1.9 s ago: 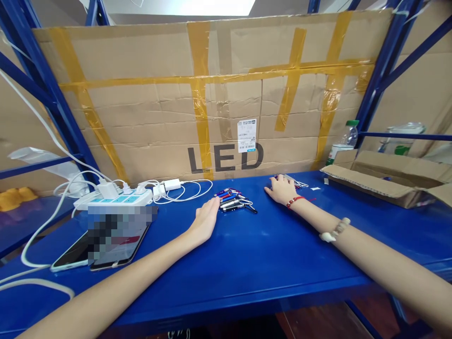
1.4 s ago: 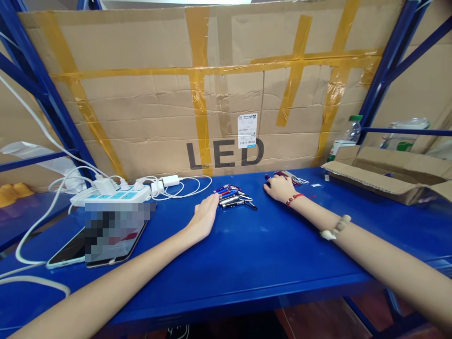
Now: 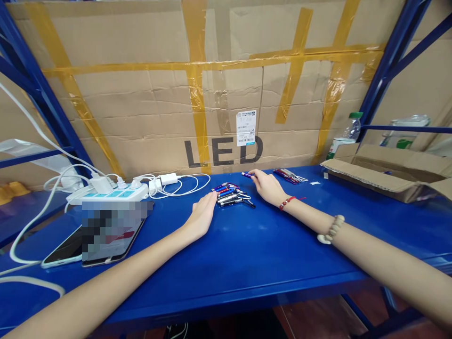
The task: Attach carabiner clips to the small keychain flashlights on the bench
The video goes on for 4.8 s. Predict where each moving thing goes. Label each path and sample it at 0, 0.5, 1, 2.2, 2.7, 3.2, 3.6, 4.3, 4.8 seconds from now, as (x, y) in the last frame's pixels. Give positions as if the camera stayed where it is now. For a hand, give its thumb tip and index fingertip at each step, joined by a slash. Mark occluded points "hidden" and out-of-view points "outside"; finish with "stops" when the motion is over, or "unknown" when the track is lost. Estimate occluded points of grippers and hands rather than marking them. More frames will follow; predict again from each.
purple keychain flashlight: (248, 174) (247, 180) (238, 191) (236, 199) stops
left hand: (214, 192)/(221, 194) (215, 191)/(222, 194) (215, 191)/(222, 194) (214, 191)/(222, 193) (214, 191)/(222, 193) (215, 191)/(223, 198) (217, 191)/(224, 197) (217, 193)/(225, 200) (218, 194)/(225, 202)
right hand: (252, 176)/(248, 176) (241, 182)/(245, 184) (234, 196)/(234, 193) (231, 204)/(233, 200) (231, 205)/(233, 203) (231, 205)/(231, 201) (231, 204)/(231, 202) (230, 208)/(233, 203) (230, 208)/(235, 204)

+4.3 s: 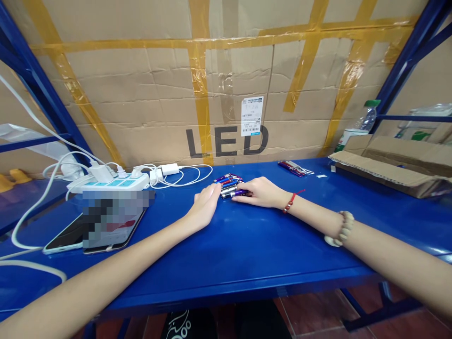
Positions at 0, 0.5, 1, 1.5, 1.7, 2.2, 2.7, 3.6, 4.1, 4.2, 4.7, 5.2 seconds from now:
purple keychain flashlight: hidden hidden hidden hidden hidden hidden (284, 165) (284, 165) (273, 167) (268, 168) (257, 176) (258, 178)
right hand: (233, 199)/(235, 195) (233, 199)/(237, 195) (233, 199)/(240, 197) (234, 199)/(243, 199) (234, 196)/(243, 197) (235, 193)/(243, 196) (251, 172)/(252, 173) (279, 171)/(290, 167) (275, 172)/(276, 172) (272, 173)/(272, 172) (258, 179)/(256, 177) (261, 174)/(258, 175)

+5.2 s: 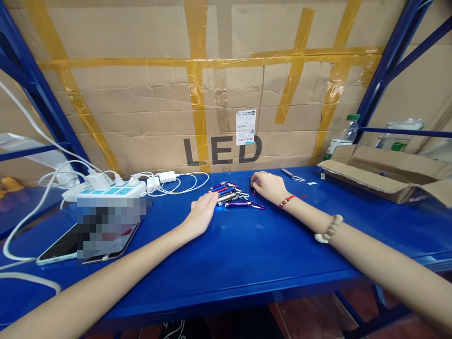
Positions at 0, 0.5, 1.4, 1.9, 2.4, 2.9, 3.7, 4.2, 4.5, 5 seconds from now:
purple keychain flashlight: (253, 186) (253, 185) (245, 185) (244, 185) (251, 172) (255, 167) (233, 185) (233, 186) stops
right hand: (256, 182)/(253, 183) (254, 182)/(253, 184) (253, 186)/(255, 189) (247, 186)/(248, 187) (251, 174)/(250, 174) (254, 170)/(252, 166) (237, 185)/(232, 186) (235, 188)/(232, 184) (234, 190)/(231, 185) (234, 189)/(232, 188)

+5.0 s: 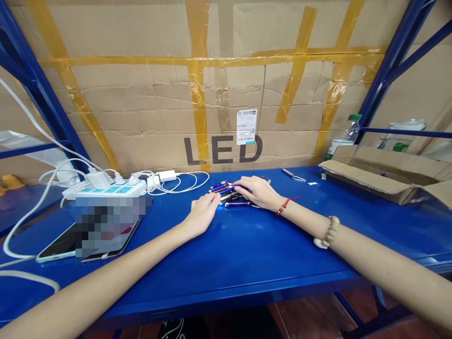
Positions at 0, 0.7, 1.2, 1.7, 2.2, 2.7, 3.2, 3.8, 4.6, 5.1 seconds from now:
purple keychain flashlight: (236, 187) (238, 192) (237, 192) (236, 193) (235, 195) stops
left hand: (218, 193)/(225, 199) (214, 190)/(223, 195) (213, 188)/(222, 189) (210, 186)/(221, 186) (211, 187)/(223, 188) (212, 188)/(223, 191) (212, 188)/(222, 190) (213, 188)/(223, 193) (214, 189)/(222, 191) (215, 190)/(224, 196)
right hand: (235, 188)/(232, 187) (231, 196)/(235, 192) (232, 198)/(229, 190) (230, 202)/(227, 192) (229, 204)/(228, 195) (229, 204)/(229, 197) (230, 199)/(225, 189) (229, 200)/(227, 193) stops

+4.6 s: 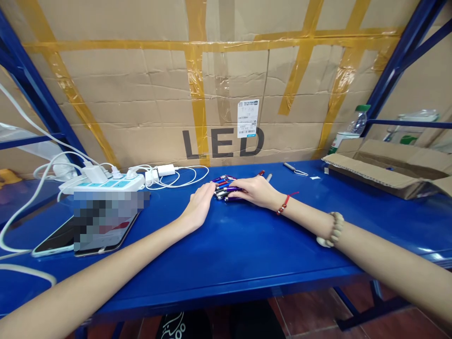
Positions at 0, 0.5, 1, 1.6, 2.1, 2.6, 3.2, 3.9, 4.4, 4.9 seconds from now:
left hand: (213, 184)/(222, 186) (214, 185)/(224, 191) (215, 186)/(225, 197) (215, 186)/(225, 195) (215, 187)/(224, 191) (215, 185)/(224, 193) (215, 186)/(225, 194) (221, 190)/(226, 195) stops

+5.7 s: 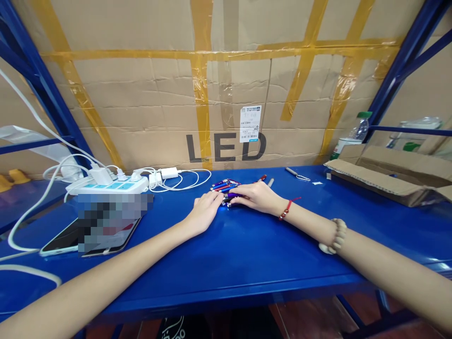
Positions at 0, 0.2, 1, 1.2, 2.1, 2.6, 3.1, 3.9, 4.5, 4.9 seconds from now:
red keychain flashlight: (262, 179) (262, 179) (262, 179) (262, 179) (253, 181) (248, 176) (240, 178) (237, 183) (236, 188) (235, 191)
right hand: (231, 202)/(228, 195) (231, 202)/(230, 198) (230, 202)/(235, 201) (232, 193)/(236, 195) (254, 184)/(250, 184) (252, 178)/(246, 175) (241, 176)/(235, 178) (234, 185)/(228, 182) (230, 192)/(227, 185) (229, 197)/(229, 190)

